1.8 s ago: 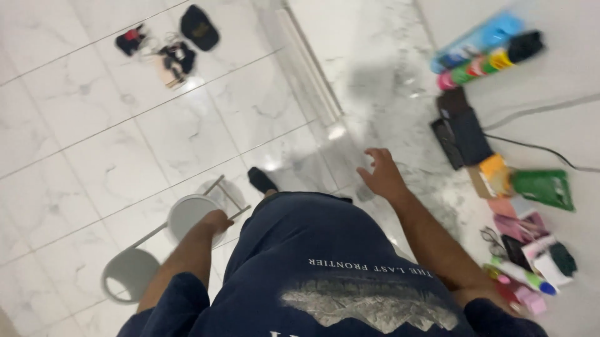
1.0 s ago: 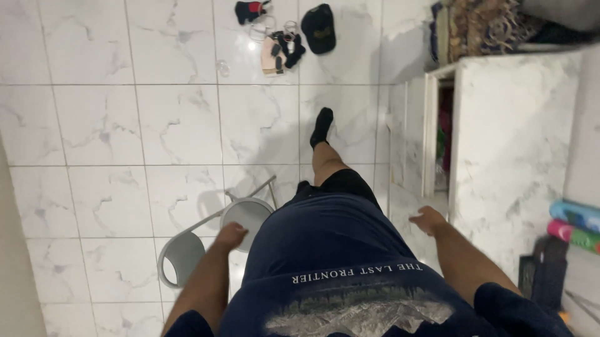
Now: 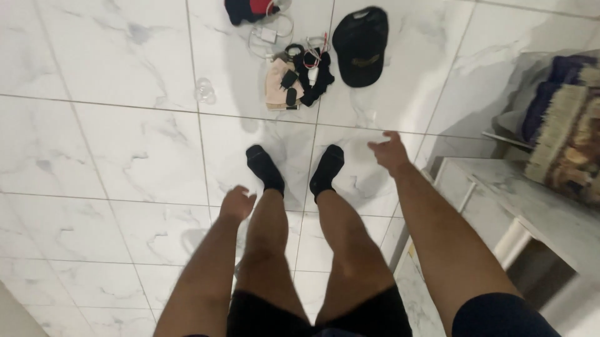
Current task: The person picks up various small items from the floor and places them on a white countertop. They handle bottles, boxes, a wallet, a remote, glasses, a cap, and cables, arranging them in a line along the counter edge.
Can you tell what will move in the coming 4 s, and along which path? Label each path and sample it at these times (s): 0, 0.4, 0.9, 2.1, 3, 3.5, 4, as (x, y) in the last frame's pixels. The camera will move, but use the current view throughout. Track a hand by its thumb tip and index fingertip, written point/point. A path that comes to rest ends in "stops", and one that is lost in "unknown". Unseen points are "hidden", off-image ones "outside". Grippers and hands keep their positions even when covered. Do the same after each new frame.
black baseball cap: (360, 46) (360, 46) (353, 74) (364, 113) (452, 262) outside outside
beige knit pom-pom hat: hidden hidden hidden (305, 98) (327, 236) outside outside
pale pink hat: (277, 83) (277, 83) (285, 78) (311, 112) (311, 228) outside outside
black scrunchie: (316, 79) (316, 79) (316, 79) (312, 77) (299, 195) outside outside
left hand: (255, 195)/(246, 191) (281, 110)/(265, 105) (290, 87)/(279, 85) (297, 112)/(306, 104) (285, 252)/(298, 225) outside outside
right hand: (389, 132)/(382, 138) (371, 67)/(370, 77) (358, 75)/(351, 79) (371, 132)/(368, 137) (478, 309)/(476, 313) outside outside

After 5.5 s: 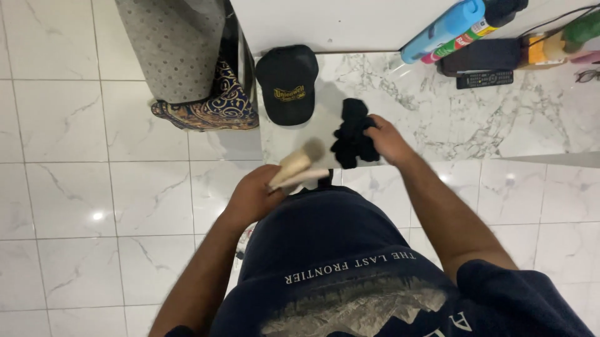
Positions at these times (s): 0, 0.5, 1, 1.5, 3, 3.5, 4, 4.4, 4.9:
beige knit pom-pom hat: (296, 163) (374, 84) (343, 82) stops
pale pink hat: (305, 177) (354, 80) (359, 66) (339, 73) (396, 65) (409, 59) hidden hidden hidden
black scrunchie: (354, 134) (409, 157) (357, 138) (291, 177) (306, 170) (334, 140) (386, 68) (394, 69) (394, 69)
left hand: (287, 192)/(289, 169) (352, 94)/(333, 81) (372, 141)/(357, 127) (303, 173)/(290, 171) (325, 166)/(307, 163) (342, 149)/(339, 134) (328, 176)/(315, 170) (297, 248)/(287, 247) (303, 279)/(297, 280)
right hand: (363, 132)/(358, 122) (420, 151)/(415, 147) (372, 113)/(366, 124) (345, 104)/(343, 82) (395, 96)/(399, 77) (367, 137)/(351, 103) (394, 70)/(415, 61) (356, 124)/(345, 107) (343, 127)/(342, 99)

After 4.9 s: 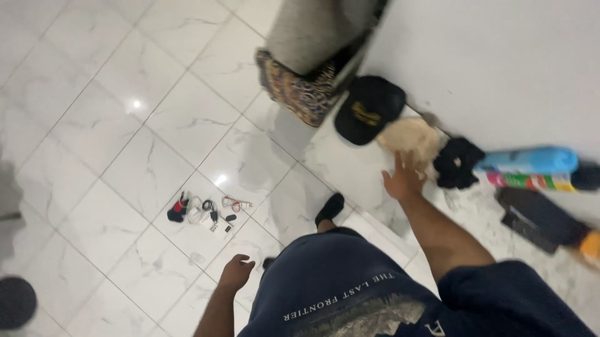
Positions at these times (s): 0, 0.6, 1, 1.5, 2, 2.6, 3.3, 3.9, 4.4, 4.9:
white iPhone case box: (222, 227) (222, 227) (222, 227) (222, 227) (222, 227) (219, 221) (218, 236) (218, 222) (230, 217) (238, 235)
black charger with cable: (211, 211) (211, 211) (211, 211) (211, 211) (211, 211) (211, 211) (211, 211) (209, 208) (204, 197) hidden
red and white coiled cable: (236, 204) (236, 204) (236, 204) (236, 204) (236, 204) (236, 204) (229, 195) (213, 197) (213, 187) (208, 198)
white charger with cable: (196, 212) (196, 212) (196, 212) (196, 212) (196, 212) (196, 212) (196, 212) (196, 212) (198, 214) (207, 231)
left hand: (254, 262)/(248, 260) outside outside (188, 317)/(193, 320) (199, 252)/(197, 254) (219, 219)/(206, 230) (207, 238)/(206, 242) (204, 232)/(201, 228) (207, 222)/(209, 217) (217, 241)/(221, 239)
right hand: (383, 170)/(399, 151) (248, 237)/(249, 211) (210, 272)/(208, 248) (208, 236)/(207, 223) (211, 223)/(211, 216) (234, 219)/(231, 219) (226, 205)/(230, 202) (207, 205)/(210, 201) (207, 193)/(206, 191) unknown

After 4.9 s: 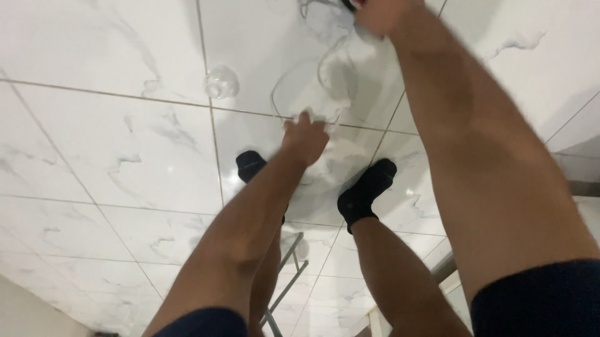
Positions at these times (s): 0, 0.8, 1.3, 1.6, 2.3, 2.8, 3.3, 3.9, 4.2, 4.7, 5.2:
white iPhone case box: (336, 150) (244, 116) (253, 155) (299, 295) hidden hidden outside outside outside outside outside
black and red fabric bow: hidden hidden (348, 79) (429, 222) outside outside outside outside outside outside outside
black charger with cable: hidden hidden (380, 139) (434, 288) outside outside outside outside stops
red and white coiled cable: (394, 14) (321, 8) (359, 110) (398, 235) outside outside outside outside stops
white charger with cable: (309, 89) (234, 144) hidden hidden hidden hidden hidden hidden hidden hidden outside
clear plastic piece: (221, 82) (231, 77) (245, 126) (261, 215) hidden hidden hidden hidden hidden hidden hidden
left hand: (314, 144)/(318, 143) (230, 131)/(206, 61) (235, 181)/(238, 137) outside/(271, 271) unknown

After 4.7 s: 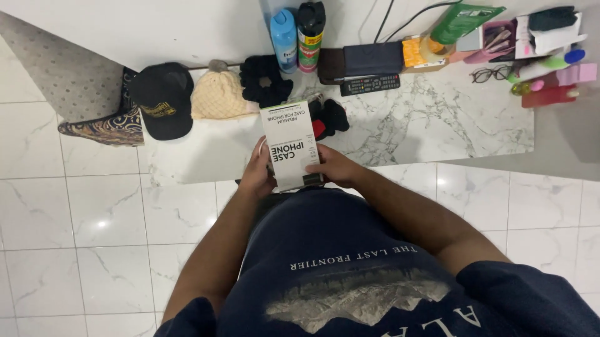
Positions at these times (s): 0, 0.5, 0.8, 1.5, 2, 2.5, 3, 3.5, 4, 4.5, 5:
black baseball cap: (162, 100) (162, 100) (162, 100) (164, 99) (160, 112) (158, 123) (118, 160) (159, 100) (169, 95) (173, 97) (173, 97)
white iPhone case box: (292, 146) (281, 143) (268, 147) (232, 160) (232, 148) (181, 116) (149, 96) hidden hidden hidden hidden
white charger with cable: hidden (227, 156) (242, 146) (249, 124) stops
clear plastic piece: hidden hidden hidden hidden hidden hidden hidden hidden (240, 175) (281, 168) (455, 190)
left hand: (263, 142)/(264, 135) (205, 158)/(199, 151) (219, 137)/(200, 143) (148, 107)/(129, 85) (137, 120)/(129, 113) (141, 132)/(125, 115) (98, 167)/(80, 160) (130, 113)/(104, 82) (158, 125)/(124, 87) (269, 177)/(278, 153) (409, 203)/(408, 177)
right hand: (303, 167)/(301, 147) (288, 161)/(294, 147) (272, 164)/(281, 152) (236, 180)/(247, 173) (239, 166)/(251, 158) (190, 135)/(205, 125) (166, 130)/(185, 117) (224, 182)/(233, 170) (237, 170)/(254, 168) (274, 176)/(295, 161) (441, 196)/(466, 181)

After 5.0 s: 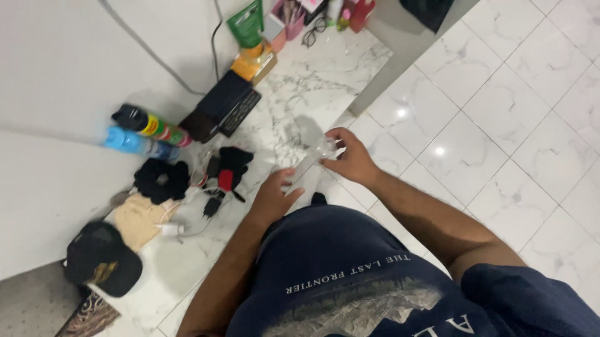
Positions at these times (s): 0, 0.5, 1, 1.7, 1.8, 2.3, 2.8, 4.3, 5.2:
black and red fabric bow: (232, 169) (232, 169) (232, 169) (232, 169) (232, 169) (232, 169) (232, 169) (181, 187) (104, 203)
clear plastic piece: (323, 149) (369, 74) (373, 29) (375, 21) (376, 16) (373, 23) (370, 29) (370, 29) hidden
left hand: (302, 187)/(290, 168) (292, 153)/(283, 146) (324, 126)/(315, 125) (343, 143)/(330, 145) (344, 147)/(330, 149) (346, 144)/(331, 150) (286, 174)/(274, 179) (174, 188)/(159, 191) (112, 217)/(78, 226)
right hand: (322, 160)/(328, 135) (364, 84)/(375, 70) (368, 40)/(381, 29) (363, 29)/(373, 33) (363, 25)/(375, 29) (373, 53)/(381, 59) (393, 102)/(400, 96) (357, 138)/(365, 134) (337, 219)/(345, 216)

